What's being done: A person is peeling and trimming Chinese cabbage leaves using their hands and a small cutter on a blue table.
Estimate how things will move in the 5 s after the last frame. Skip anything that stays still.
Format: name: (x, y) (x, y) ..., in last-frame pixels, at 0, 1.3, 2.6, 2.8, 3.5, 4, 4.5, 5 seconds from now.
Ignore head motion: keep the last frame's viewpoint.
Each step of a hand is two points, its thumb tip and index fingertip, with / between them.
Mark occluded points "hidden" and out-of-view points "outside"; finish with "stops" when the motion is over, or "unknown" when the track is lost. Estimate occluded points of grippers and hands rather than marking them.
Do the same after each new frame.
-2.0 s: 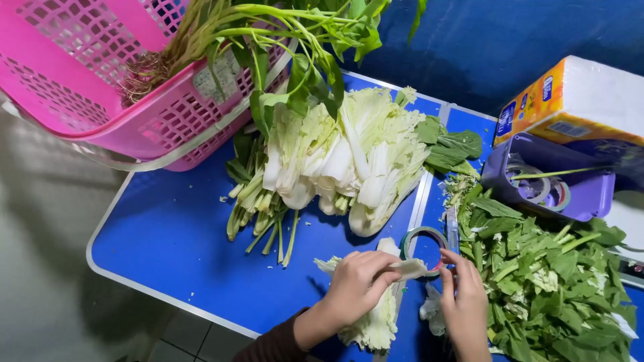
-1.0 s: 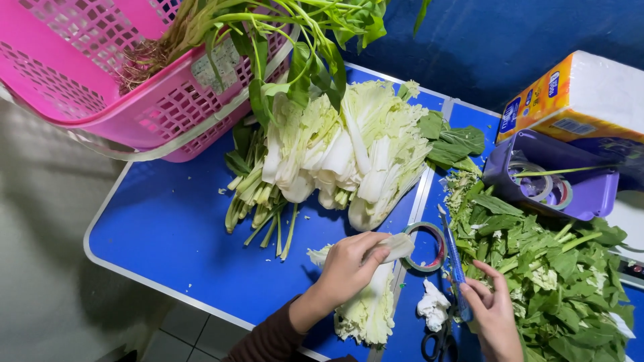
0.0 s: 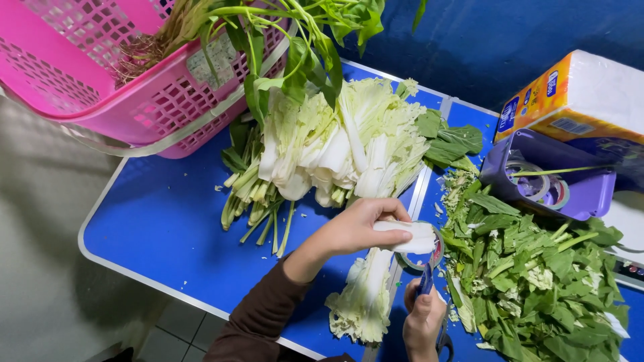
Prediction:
blue utility cutter: (427, 278) (428, 281) (508, 256) (530, 257) (418, 261) (393, 278) (383, 275) (379, 271)
broad-stemmed cabbage leaf: (394, 235) (398, 256) (493, 233) (474, 229) (380, 265) (375, 284) (369, 285) (367, 288)
left hand: (409, 237)/(408, 230) (415, 256)/(415, 255) (508, 235)/(504, 237) (488, 228)/(484, 228) (396, 248)/(383, 229) (387, 262)/(382, 238) (365, 249)/(366, 241) (370, 267)/(371, 244)
right hand: (427, 292)/(406, 296) (435, 294)/(412, 304) (506, 262)/(476, 269) (512, 272)/(490, 260) (399, 267)/(397, 263) (378, 285)/(400, 256) (376, 283)/(392, 255) (372, 282)/(402, 250)

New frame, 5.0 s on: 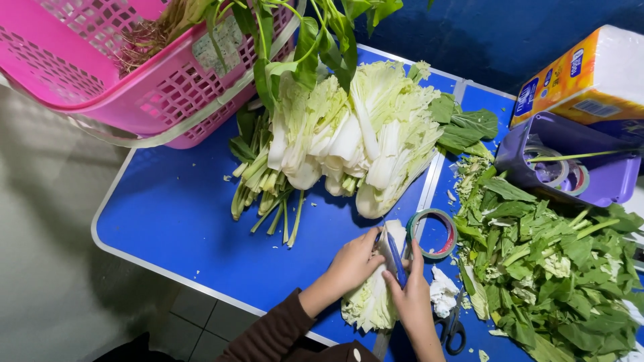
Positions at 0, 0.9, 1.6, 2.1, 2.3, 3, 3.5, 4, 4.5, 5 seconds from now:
blue utility cutter: (397, 261) (421, 260) (421, 265) (436, 265) (444, 258) (432, 262) (430, 261) (446, 263) (505, 261) (423, 257)
narrow cabbage leaf: hidden (383, 159) (384, 159) (396, 177) (397, 230) (400, 238) (403, 238) (424, 251) (449, 232) (403, 277)
left hand: (383, 256)/(383, 233) (379, 217)/(376, 209) (358, 157)/(372, 152) (386, 169)/(411, 152) (420, 215)/(433, 186) (415, 227)/(419, 232) (417, 228)/(419, 235) (442, 248)/(438, 257) (471, 233)/(475, 230) (404, 244)/(408, 229)
right hand: (385, 271)/(415, 239) (406, 264)/(403, 255) (403, 271)/(404, 265) (418, 265)/(420, 257) (433, 277)/(447, 252) (436, 278)/(423, 272) (434, 275)/(422, 275) (446, 276)/(434, 273) (486, 265)/(491, 253) (411, 267)/(427, 250)

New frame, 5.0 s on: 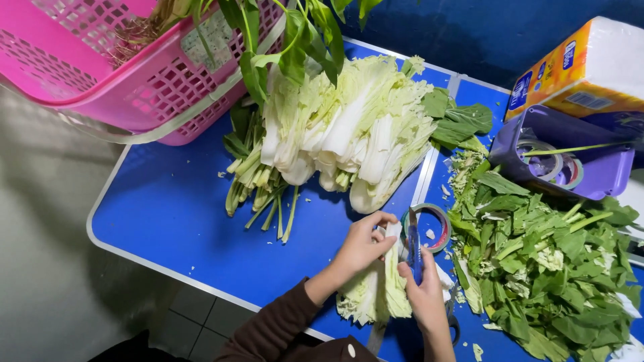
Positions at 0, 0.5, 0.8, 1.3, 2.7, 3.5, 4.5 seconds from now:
blue utility cutter: (415, 251) (406, 260) (409, 255) (436, 253) (425, 249) (495, 239) (446, 231)
narrow cabbage leaf: (394, 271) (383, 274) (380, 274) (377, 281) stops
large ragged cabbage leaf: hidden hidden hidden (378, 149) (377, 141) (375, 215) (404, 193)
left hand: (394, 238)/(398, 223) (384, 233)/(395, 231) (387, 231)/(393, 225) (365, 187)/(366, 176) (369, 145)/(379, 129) (385, 193)/(386, 145) (407, 191)/(421, 160)
right hand: (402, 262)/(419, 244) (389, 274)/(399, 252) (396, 268)/(403, 250) (424, 262)/(445, 240) (415, 259)/(427, 236) (477, 257)/(483, 234) (443, 240)/(440, 220)

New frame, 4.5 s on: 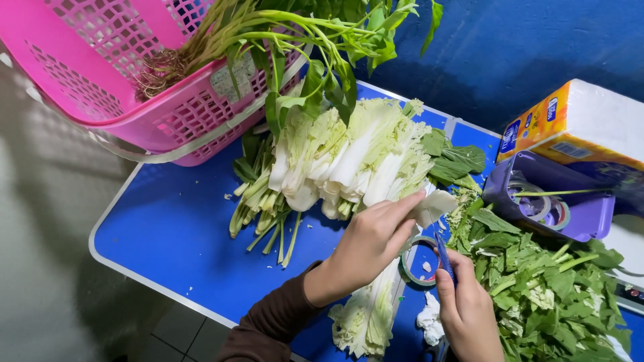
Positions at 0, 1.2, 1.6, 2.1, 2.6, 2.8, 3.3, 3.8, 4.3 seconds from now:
blue utility cutter: (445, 261) (444, 250) (461, 257) (514, 287) (509, 287) (506, 286) (525, 292) (557, 279) (546, 268)
large ragged cabbage leaf: (408, 223) (404, 228) (406, 247) (425, 257) (426, 260) (423, 253) (416, 252) (412, 246) (407, 236)
left hand: (411, 221)/(424, 194) (406, 216)/(411, 184) (415, 229)/(420, 197) (425, 250)/(445, 225) (429, 255)/(448, 236) (424, 255)/(444, 232) (410, 252)/(440, 239) (407, 246)/(435, 231) (425, 236)/(430, 217)
right hand: (442, 270)/(439, 251) (441, 269)/(442, 252) (447, 271)/(458, 251) (466, 266)/(478, 248) (461, 262)/(462, 262) (462, 265)/(466, 261) (487, 269)/(489, 269) (546, 275)/(546, 257) (537, 274)/(532, 243)

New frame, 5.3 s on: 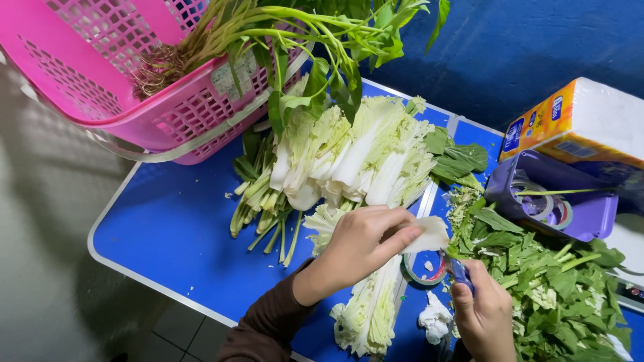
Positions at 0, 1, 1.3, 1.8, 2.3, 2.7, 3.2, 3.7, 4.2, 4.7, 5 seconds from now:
blue utility cutter: (458, 271) (465, 281) (463, 285) (467, 279) (463, 289) (460, 299) (466, 311) (466, 302) (503, 311) (498, 323) (483, 329)
large ragged cabbage leaf: (397, 234) (405, 259) (410, 268) (413, 267) (414, 273) (417, 282) (415, 291) (415, 294) (408, 279) (406, 274) (411, 286)
left hand: (417, 230)/(405, 240) (433, 258)/(429, 259) (439, 271)/(439, 270) (432, 260)/(436, 266) (440, 264)/(439, 281) (441, 275)/(431, 291) (439, 283)/(429, 300) (440, 298)/(426, 309) (437, 281)/(408, 292) (441, 287)/(423, 287) (456, 298)/(434, 293)
right hand: (458, 283)/(452, 272) (460, 288)/(454, 273) (462, 291)/(452, 266) (465, 289)/(457, 267) (463, 291)/(455, 265) (459, 314)/(469, 259) (457, 320)/(462, 278) (455, 307)/(464, 267) (529, 290)/(520, 277) (494, 305)/(472, 301) (460, 327)/(457, 294)

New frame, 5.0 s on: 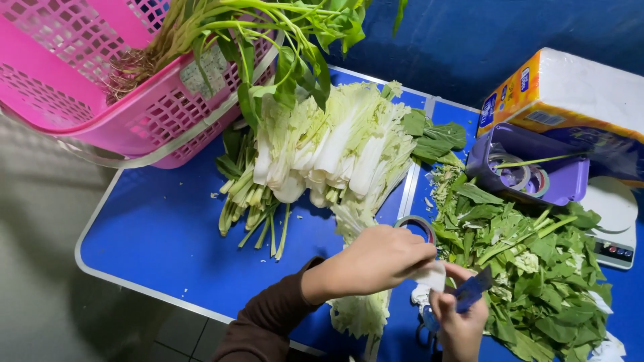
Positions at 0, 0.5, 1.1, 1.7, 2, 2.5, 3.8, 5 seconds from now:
blue utility cutter: (465, 295) (421, 273) (393, 263) (399, 259) (391, 262) (446, 266) (415, 273) (437, 304)
large ragged cabbage leaf: (394, 261) (378, 289) (346, 280) (364, 281) (364, 282) (414, 304) (390, 266) hidden
small stack of cabbage leaves: (361, 304) (361, 304) (361, 304) (361, 304) (361, 304) (356, 286) (359, 292) (374, 289)
left hand: (435, 267)/(415, 265) (382, 241)/(380, 246) (353, 233)/(359, 234) (367, 248)/(368, 251) (371, 250)/(373, 250) (375, 259)/(373, 249) (373, 293)/(381, 266) (380, 292)/(384, 270)
right hand: (443, 295)/(440, 265) (406, 287)/(396, 258) (381, 267)/(390, 247) (388, 257)/(386, 248) (373, 264)/(380, 252) (424, 273)/(426, 259) (395, 274)/(396, 267) (405, 286)/(414, 278)

